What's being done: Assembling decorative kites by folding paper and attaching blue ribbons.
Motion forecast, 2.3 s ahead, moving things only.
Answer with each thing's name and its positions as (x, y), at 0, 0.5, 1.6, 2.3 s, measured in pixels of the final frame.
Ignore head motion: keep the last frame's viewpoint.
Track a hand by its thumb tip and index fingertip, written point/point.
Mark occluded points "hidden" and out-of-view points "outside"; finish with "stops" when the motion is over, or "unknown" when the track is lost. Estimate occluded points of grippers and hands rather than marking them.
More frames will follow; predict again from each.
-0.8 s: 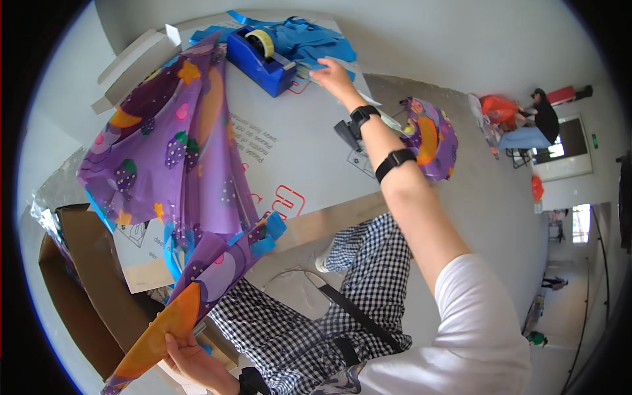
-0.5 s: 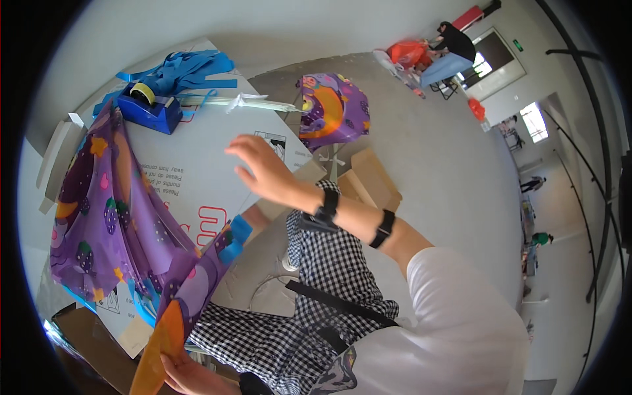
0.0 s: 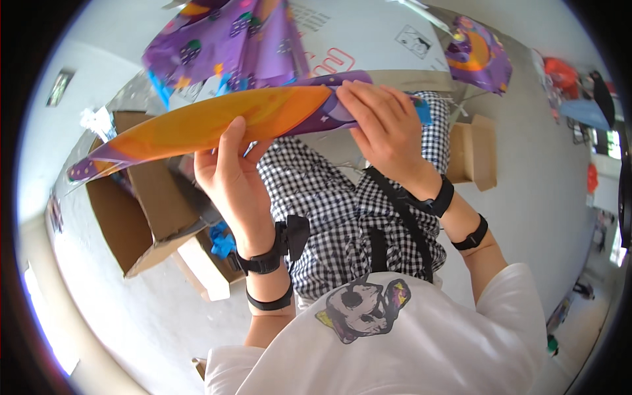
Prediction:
folded purple and orange patterned kite: (259, 113) (243, 89) (253, 69) (242, 131)
left hand: (232, 122)/(224, 114) (274, 127)/(261, 110) (268, 101)/(273, 93) (190, 114)/(201, 100)
right hand: (354, 119)/(341, 89) (308, 136)/(302, 126) (297, 112)/(299, 90) (340, 155)/(332, 157)

